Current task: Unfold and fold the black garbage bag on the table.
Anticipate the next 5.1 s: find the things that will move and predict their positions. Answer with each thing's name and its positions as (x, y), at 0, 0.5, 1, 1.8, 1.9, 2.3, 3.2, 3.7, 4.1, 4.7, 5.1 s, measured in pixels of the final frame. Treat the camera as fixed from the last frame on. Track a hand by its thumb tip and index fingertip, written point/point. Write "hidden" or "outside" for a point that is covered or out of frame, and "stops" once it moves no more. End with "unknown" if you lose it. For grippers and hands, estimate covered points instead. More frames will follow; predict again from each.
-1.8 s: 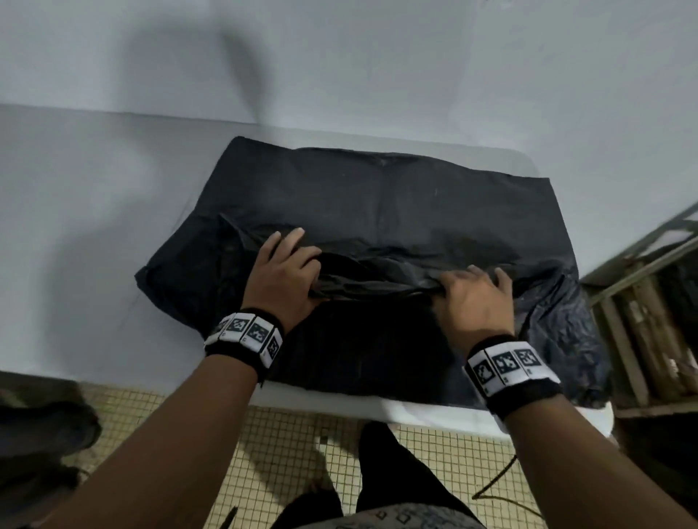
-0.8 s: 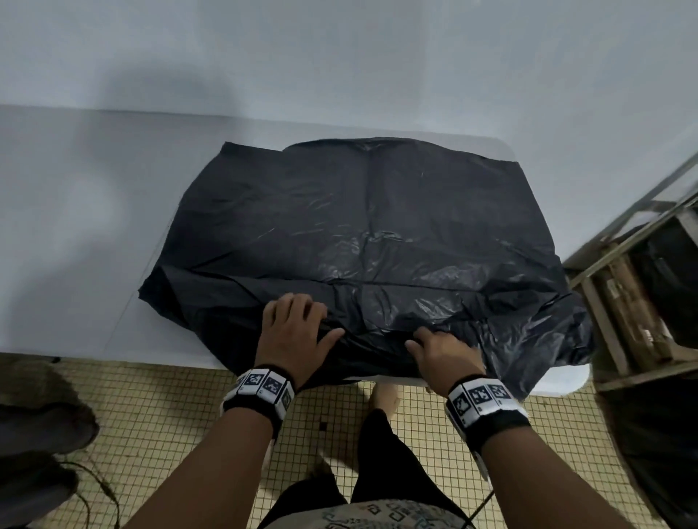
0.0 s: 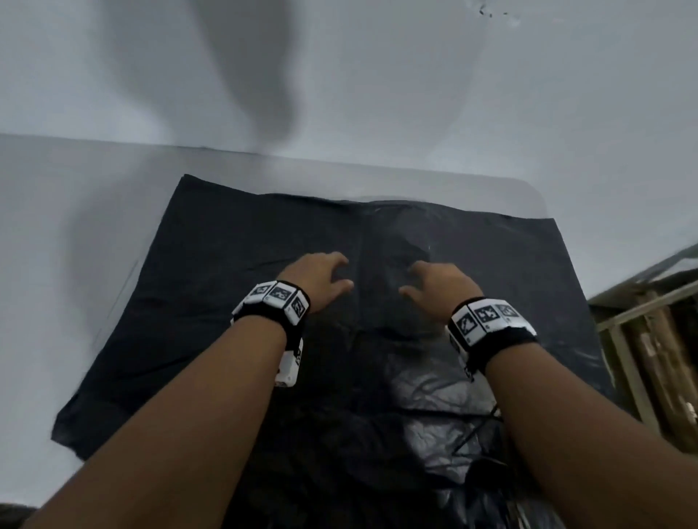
black garbage bag: (354, 344) (363, 307) (359, 334) outside outside outside outside outside outside outside outside
left hand: (352, 282)/(346, 261) (350, 229)/(339, 201) (328, 243)/(318, 247) (313, 439)/(293, 452) (319, 481)/(298, 498) outside outside outside outside outside outside
right hand: (402, 289)/(413, 274) (400, 224)/(409, 190) (411, 245)/(418, 251) (421, 448)/(437, 464) (432, 499)/(449, 512) outside outside outside outside outside outside

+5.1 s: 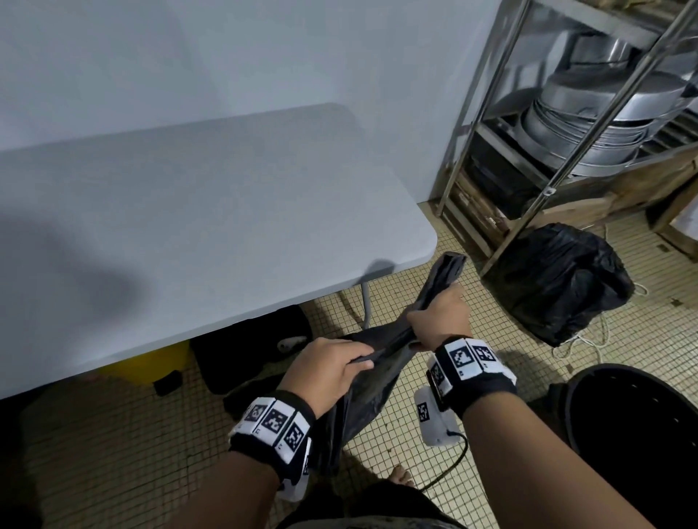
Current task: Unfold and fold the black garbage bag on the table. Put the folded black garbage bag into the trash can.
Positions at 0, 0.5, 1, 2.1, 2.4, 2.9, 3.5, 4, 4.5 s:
black garbage bag: (376, 365) (351, 387) (369, 408) outside outside outside outside outside outside
left hand: (372, 360)/(376, 354) (323, 341)/(346, 330) (378, 336)/(395, 328) outside outside outside outside outside outside
right hand: (411, 315)/(439, 296) (415, 330)/(397, 299) (399, 375)/(403, 338) outside outside outside outside outside outside

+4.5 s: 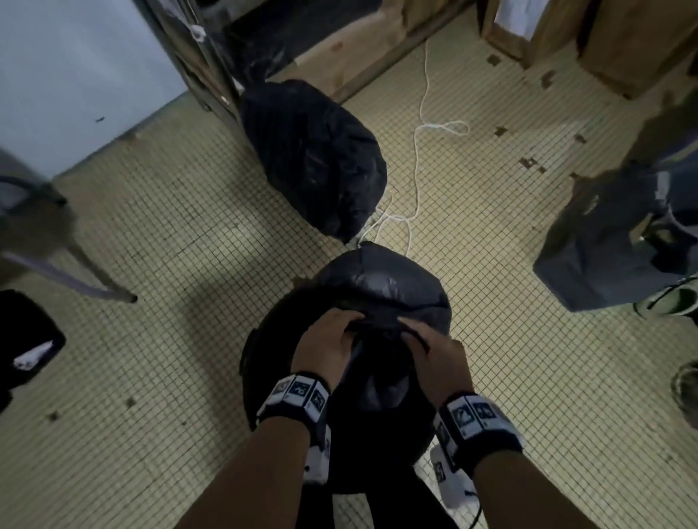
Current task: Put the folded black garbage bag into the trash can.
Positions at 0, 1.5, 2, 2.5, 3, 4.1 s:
black garbage bag: (382, 338) (367, 344) (362, 336) (358, 349) (346, 372) (396, 408)
left hand: (352, 328)/(362, 317) (332, 355)/(342, 345) (359, 305)/(359, 298) (337, 342)/(347, 331) (321, 383)/(330, 358) (407, 410)/(423, 392)
right hand: (405, 335)/(397, 320) (378, 355)/(371, 349) (392, 311)/(385, 303) (379, 343)/(374, 335) (364, 377)/(366, 368) (413, 434)/(412, 439)

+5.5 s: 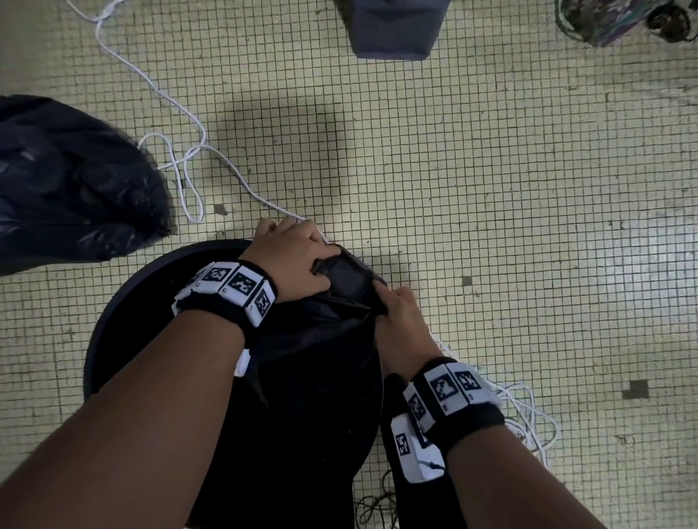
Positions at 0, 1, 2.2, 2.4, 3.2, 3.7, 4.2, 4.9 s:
black garbage bag: (322, 322) (298, 332) (248, 327) (257, 320) (252, 310) (233, 320) (225, 325) (207, 342)
left hand: (331, 276)/(341, 251) (253, 274)/(291, 262) (167, 276)/(200, 265) (183, 263)/(196, 231) (204, 276)/(200, 228) (181, 288)/(195, 241) (121, 321)/(133, 291) (104, 304)/(112, 293)
right hand: (382, 318)/(363, 286) (347, 310)/(346, 304) (307, 274)/(294, 249) (304, 274)/(286, 252) (289, 263)/(299, 256) (199, 251)/(189, 235) (233, 238)/(230, 233) (153, 264)/(151, 257)

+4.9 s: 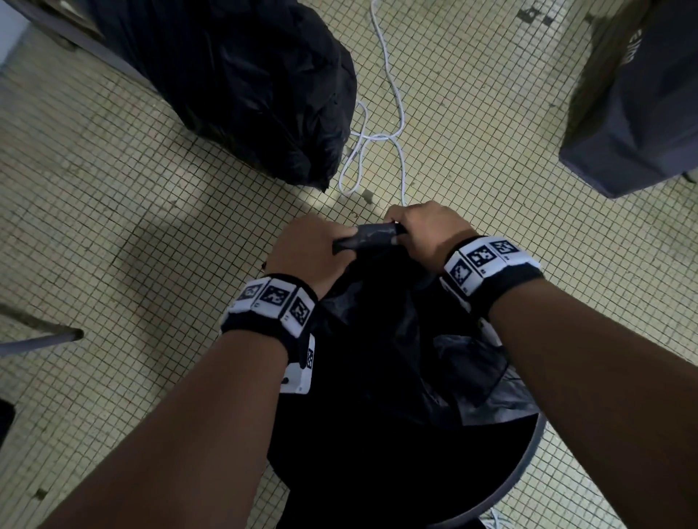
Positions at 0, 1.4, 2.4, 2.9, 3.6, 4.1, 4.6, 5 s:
black garbage bag: (404, 333) (409, 337) (422, 348) (423, 348) (423, 366) (433, 360) stops
left hand: (355, 243)/(359, 237) (267, 281)/(302, 267) (255, 315)/(283, 279) (277, 324)/(296, 288) (322, 340)/(316, 327) (303, 364)/(306, 313) (289, 352)/(296, 339) (321, 331)/(315, 348)
right hand: (395, 234)/(392, 226) (420, 220)/(413, 217) (362, 231)/(351, 237) (354, 253)/(357, 248) (338, 291)/(295, 258) (342, 271)/(330, 262) (331, 289)/(308, 288) (344, 261)/(334, 263)

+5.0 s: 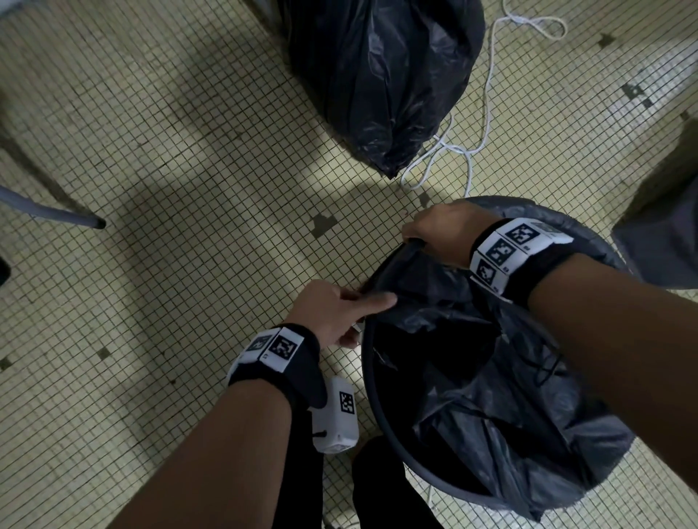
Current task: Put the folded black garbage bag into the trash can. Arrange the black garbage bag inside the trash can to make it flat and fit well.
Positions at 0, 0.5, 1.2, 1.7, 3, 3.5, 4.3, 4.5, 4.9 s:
black garbage bag: (496, 360) (501, 360) (508, 355) (511, 362) (499, 363) (507, 378) (519, 365) (508, 371) (511, 401)
left hand: (395, 298)/(374, 314) (349, 307)/(381, 288) (349, 343)/(378, 292) (385, 299)/(358, 331) (353, 370)/(352, 322) (335, 340)/(339, 342) (366, 364)/(370, 342) (339, 346)/(339, 344) (374, 436)/(366, 406)
right hand: (427, 243)/(414, 241) (459, 240)/(440, 218) (430, 251)/(411, 257) (405, 291)/(383, 278) (414, 273)/(400, 270) (427, 275)/(415, 255) (394, 444)/(391, 436) (386, 491)/(382, 477) (382, 510)/(384, 496)

